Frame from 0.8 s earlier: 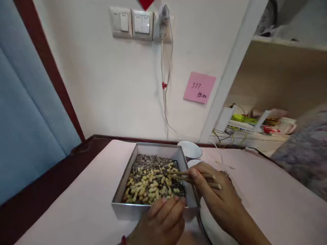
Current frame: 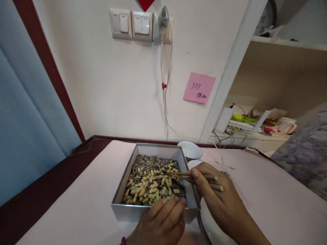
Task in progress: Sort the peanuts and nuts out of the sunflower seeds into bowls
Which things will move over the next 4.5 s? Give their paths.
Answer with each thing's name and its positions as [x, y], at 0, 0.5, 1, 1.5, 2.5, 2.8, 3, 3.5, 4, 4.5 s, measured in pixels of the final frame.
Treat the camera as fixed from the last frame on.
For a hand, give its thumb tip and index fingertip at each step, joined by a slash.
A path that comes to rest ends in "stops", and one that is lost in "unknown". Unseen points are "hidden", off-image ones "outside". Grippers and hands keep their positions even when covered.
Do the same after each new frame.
pair of wooden chopsticks: [195, 178] [190, 179] [198, 179] [271, 175] [192, 178] [192, 178] [201, 179] [275, 173] [218, 176] [188, 179]
right hand: [192, 170]/[194, 187] [186, 171]/[186, 185] [195, 171]/[196, 189] [267, 171]/[259, 169] [187, 169]/[186, 183] [188, 170]/[189, 186] [198, 172]/[197, 188] [272, 166]/[266, 168] [219, 171]/[208, 172] [184, 174]/[179, 182]

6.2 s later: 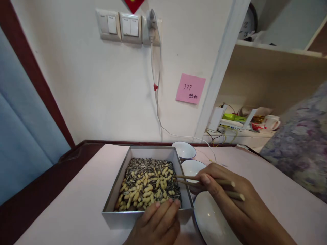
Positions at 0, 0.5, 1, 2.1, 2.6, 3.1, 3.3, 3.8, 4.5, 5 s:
pair of wooden chopsticks: [206, 184] [192, 184] [211, 180] [198, 183] [188, 183] [213, 184] [246, 175] [226, 172] [179, 192] [197, 187]
right hand: [199, 176]/[203, 194] [186, 175]/[191, 194] [205, 174]/[203, 190] [192, 175]/[197, 192] [184, 174]/[189, 193] [207, 177]/[207, 194] [248, 169]/[235, 170] [225, 165]/[214, 168] [175, 183]/[176, 201] [197, 183]/[193, 199]

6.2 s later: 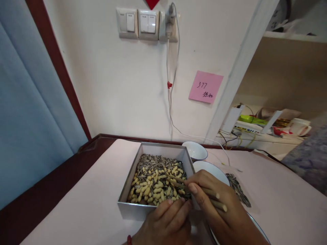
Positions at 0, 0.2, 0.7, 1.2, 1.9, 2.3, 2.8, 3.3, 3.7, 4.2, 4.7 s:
pair of wooden chopsticks: [195, 188] [193, 188] [192, 188] [219, 184] [251, 178] [197, 188] [192, 189] [254, 182] [262, 170] [184, 183] [197, 186]
right hand: [190, 183]/[187, 196] [189, 181]/[187, 197] [191, 186]/[188, 200] [219, 181]/[211, 191] [250, 170]/[236, 171] [196, 181]/[196, 199] [188, 181]/[189, 199] [253, 177]/[238, 177] [258, 165]/[248, 164] [183, 181]/[176, 186] [195, 182]/[188, 189]

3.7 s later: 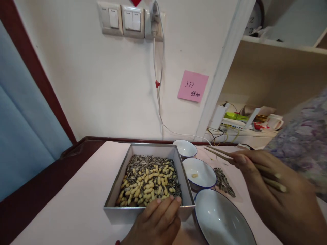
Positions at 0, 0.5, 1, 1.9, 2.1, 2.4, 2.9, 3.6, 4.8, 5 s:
pair of wooden chopsticks: [240, 163] [171, 182] [183, 183] [203, 184] [201, 183] [189, 182] [193, 183] [191, 182] [259, 165] [249, 163]
right hand: [237, 159]/[229, 158] [171, 181]/[164, 186] [181, 180]/[175, 188] [199, 179]/[196, 189] [196, 177]/[201, 193] [185, 174]/[189, 191] [189, 176]/[195, 194] [185, 174]/[189, 192] [253, 157]/[248, 165] [247, 156]/[238, 161]

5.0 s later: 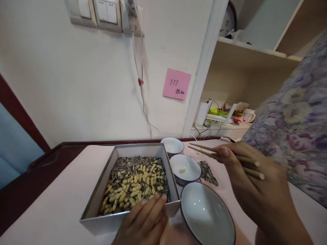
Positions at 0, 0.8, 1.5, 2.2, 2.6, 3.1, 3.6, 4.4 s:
pair of wooden chopsticks: [223, 156] [173, 179] [186, 180] [229, 161] [187, 174] [179, 170] [179, 175] [176, 172]
right hand: [221, 150]/[215, 155] [169, 169]/[173, 186] [179, 170]/[184, 191] [218, 166]/[210, 163] [181, 166]/[184, 183] [173, 162]/[176, 176] [172, 169]/[177, 185] [171, 164]/[175, 179]

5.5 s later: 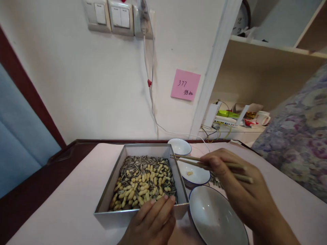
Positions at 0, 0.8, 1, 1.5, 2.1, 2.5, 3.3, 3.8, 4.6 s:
pair of wooden chopsticks: [209, 164] [186, 171] [195, 170] [238, 156] [190, 172] [185, 172] [189, 170] [245, 159] [184, 174]
right hand: [208, 158]/[200, 163] [180, 163]/[183, 178] [194, 163]/[191, 176] [234, 149]/[230, 155] [184, 167]/[185, 180] [178, 164]/[179, 176] [187, 162]/[186, 176] [243, 151]/[236, 157] [180, 170]/[176, 179]

